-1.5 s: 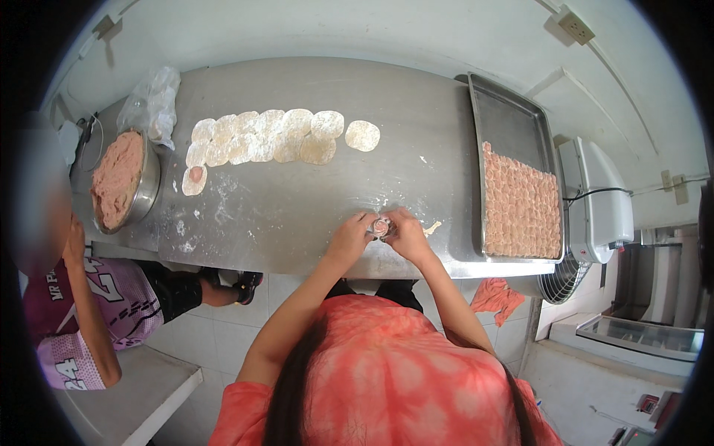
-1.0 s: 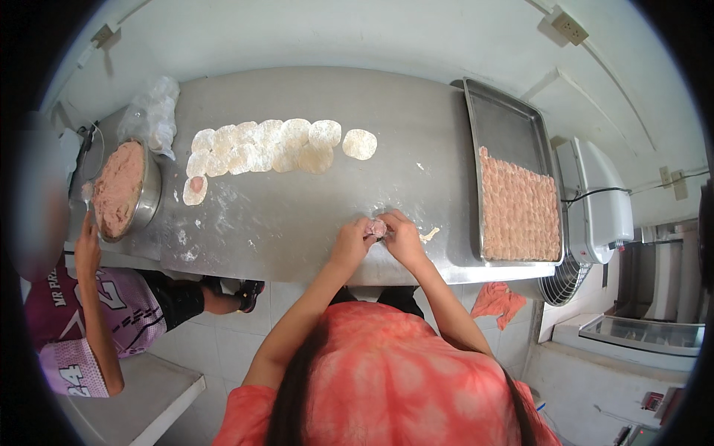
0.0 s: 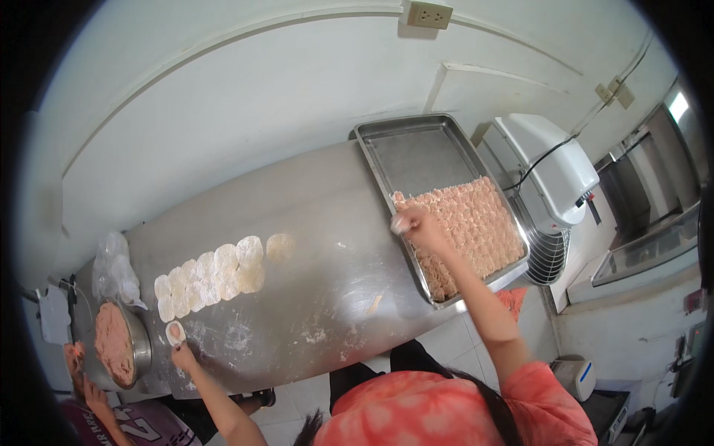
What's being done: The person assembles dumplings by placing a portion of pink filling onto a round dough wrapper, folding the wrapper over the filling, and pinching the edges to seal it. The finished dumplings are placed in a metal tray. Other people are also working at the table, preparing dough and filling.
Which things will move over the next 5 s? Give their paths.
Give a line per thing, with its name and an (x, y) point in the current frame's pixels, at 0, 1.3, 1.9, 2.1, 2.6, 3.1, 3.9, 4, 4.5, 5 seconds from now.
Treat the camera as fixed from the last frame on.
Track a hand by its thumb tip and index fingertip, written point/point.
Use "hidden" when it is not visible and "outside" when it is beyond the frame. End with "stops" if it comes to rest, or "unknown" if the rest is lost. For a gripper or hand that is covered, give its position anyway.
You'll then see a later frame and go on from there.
pink-filled dumpling: (399, 224) (406, 195) stops
round dumpling wrapper with pink filling: (175, 332) (283, 329) (282, 331) (281, 331) (278, 336) (276, 341) (279, 347) (279, 345) (280, 343) (294, 348)
left hand: (182, 343)/(179, 346) (287, 349)/(284, 350) (282, 348)/(272, 344) (283, 343)/(269, 339) (283, 337)/(279, 335) (277, 336)/(274, 330) (287, 334)/(284, 326) (289, 334)/(287, 328) (289, 334)/(286, 329) (303, 341)/(298, 336)
right hand: (402, 232)/(395, 219) (404, 198)/(391, 194) (406, 191)/(395, 178) (374, 215)/(363, 205) (301, 314)/(293, 311) (298, 321)/(289, 314) (302, 326)/(290, 322) (305, 325)/(294, 321) (311, 327)/(301, 318) (319, 334)/(305, 324)

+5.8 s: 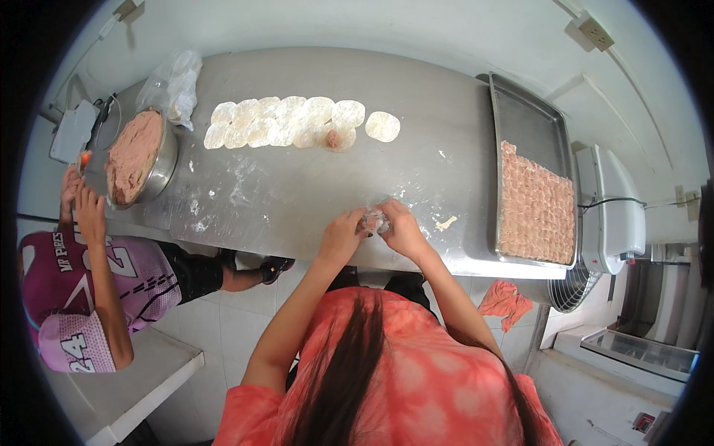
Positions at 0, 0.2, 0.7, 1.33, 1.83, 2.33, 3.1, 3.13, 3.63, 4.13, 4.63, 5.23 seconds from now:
round dumpling wrapper with pink filling: (375, 221) (374, 223) (376, 224) (377, 224) (380, 228) (382, 225) (385, 224) (385, 225) (386, 219) (383, 220) (536, 167) (507, 153)
round dumpling wrapper: (338, 138) (338, 138) (338, 138) (338, 138) (338, 138) (338, 138) (338, 138) (338, 138) (338, 138) (338, 138) (340, 134) (342, 186)
left hand: (368, 230)/(364, 216) (369, 234)/(366, 220) (371, 232)/(368, 220) (374, 230)/(371, 216) (378, 234)/(374, 220) (377, 235)/(375, 221) (379, 232)/(378, 219) (378, 233)/(378, 219) (379, 226)/(380, 214) (348, 200)/(343, 190) (326, 154)/(312, 153) (322, 209)/(315, 213)
right hand: (384, 226)/(378, 212) (382, 229)/(377, 213) (388, 229)/(382, 215) (389, 231)/(384, 214) (391, 234)/(385, 218) (392, 232)/(387, 217) (395, 229)/(389, 212) (394, 230)/(388, 213) (396, 222)/(393, 209) (387, 225)/(384, 213) (528, 174)/(531, 160) (505, 155)/(500, 146)

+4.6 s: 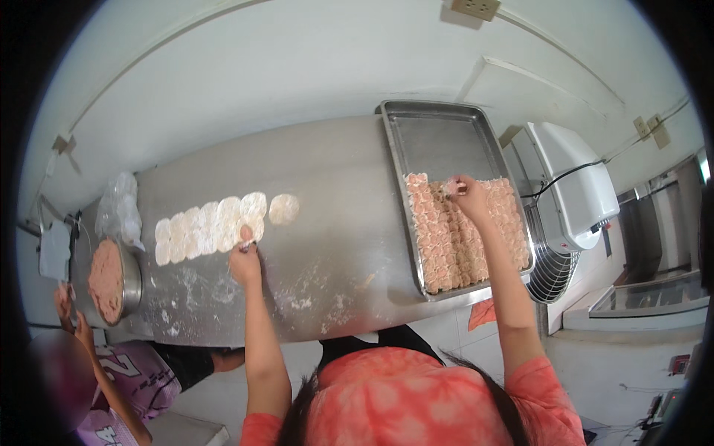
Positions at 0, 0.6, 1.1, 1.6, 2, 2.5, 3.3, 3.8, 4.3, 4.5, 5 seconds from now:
round dumpling wrapper with pink filling: (452, 187) (424, 180) (425, 181) (428, 180) stops
round dumpling wrapper: (250, 231) (265, 276) (273, 277) (282, 287) (281, 294) (292, 294) (316, 276) (332, 291) (333, 293) (336, 293) (344, 290)
left hand: (252, 245)/(241, 247) (264, 294)/(260, 298) (272, 294)/(266, 298) (280, 303)/(274, 307) (278, 303)/(270, 295) (284, 298)/(284, 290) (304, 284)/(300, 280) (325, 299)/(322, 295) (335, 297)/(328, 288) (340, 295)/(331, 285) (339, 296)/(334, 286)
right hand: (448, 197)/(448, 181) (425, 182)/(416, 175) (427, 186)/(415, 177) (418, 174)/(410, 161) (301, 286)/(297, 275) (308, 290)/(308, 285) (326, 280)/(320, 265) (344, 286)/(336, 275) (347, 289)/(337, 281) (350, 287)/(340, 280) (353, 287)/(347, 279)

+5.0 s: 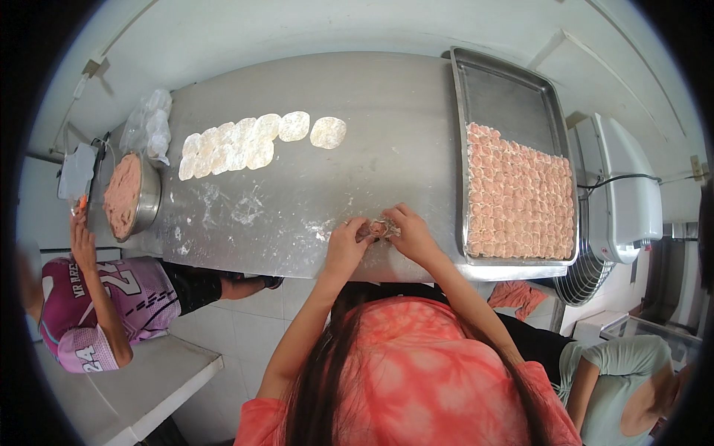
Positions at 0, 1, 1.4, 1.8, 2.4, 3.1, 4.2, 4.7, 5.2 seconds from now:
round dumpling wrapper: (379, 229) (384, 228) (384, 226) (387, 224) (389, 223) (497, 134) (496, 140) hidden hidden
left hand: (371, 237)/(369, 224) (379, 234)/(374, 225) (382, 234)/(379, 223) (384, 232)/(382, 217) (383, 229)/(383, 214) (312, 251)/(307, 238) (313, 257)/(307, 240) (284, 208)/(276, 200) (260, 172)/(252, 175)
right hand: (388, 229)/(385, 219) (394, 229)/(389, 219) (396, 231)/(388, 219) (398, 229)/(390, 216) (398, 227)/(391, 213) (496, 142)/(497, 129) (500, 136)/(492, 129) (517, 130)/(515, 109) (450, 200)/(436, 185)

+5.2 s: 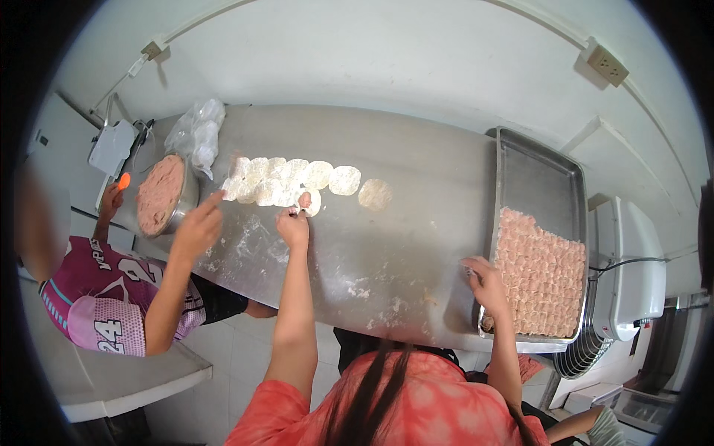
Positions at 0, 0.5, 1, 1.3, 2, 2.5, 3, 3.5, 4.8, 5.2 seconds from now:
round dumpling wrapper: (307, 202) (336, 277) (348, 272) (358, 276) (379, 283) (381, 293) (387, 293) (393, 294) stops
left hand: (301, 213)/(292, 214) (331, 287)/(317, 272) (337, 283)/(334, 267) (350, 281)/(348, 269) (370, 292)/(365, 279) (372, 299)/(373, 280) (383, 298)/(380, 281) (386, 298)/(384, 284) (390, 297)/(389, 286) (391, 299)/(388, 288)
right hand: (473, 277)/(464, 262) (362, 271)/(359, 263) (364, 273)/(360, 261) (372, 280)/(364, 267) (393, 286)/(391, 276) (394, 295)/(387, 283) (398, 294)/(391, 282) (402, 293)/(397, 282) stops

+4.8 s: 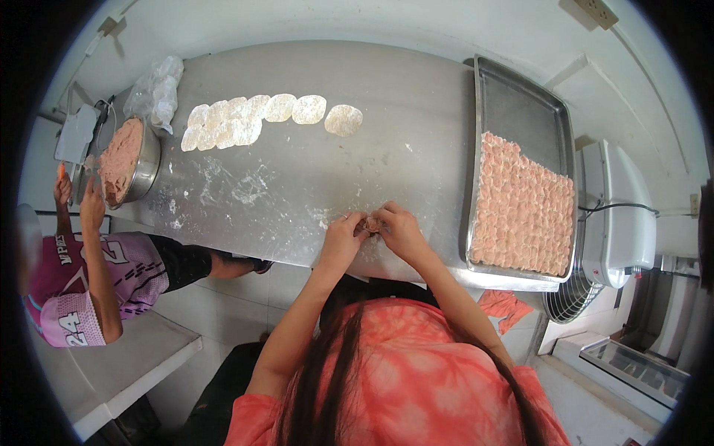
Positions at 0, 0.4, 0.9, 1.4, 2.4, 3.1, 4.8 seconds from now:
round dumpling wrapper: (369, 224) (373, 223) (376, 221) (376, 224) (375, 224) (376, 221) (512, 154)
left hand: (367, 231)/(365, 218) (368, 233)/(365, 221) (367, 232)/(365, 217) (373, 232)/(369, 220) (375, 230)/(371, 216) (374, 228)/(371, 212) (298, 243)/(290, 228)
right hand: (383, 228)/(375, 216) (381, 224)/(379, 213) (387, 228)/(381, 212) (386, 228)/(378, 214) (388, 227)/(381, 216) (386, 225)/(380, 213) (515, 154)/(508, 146)

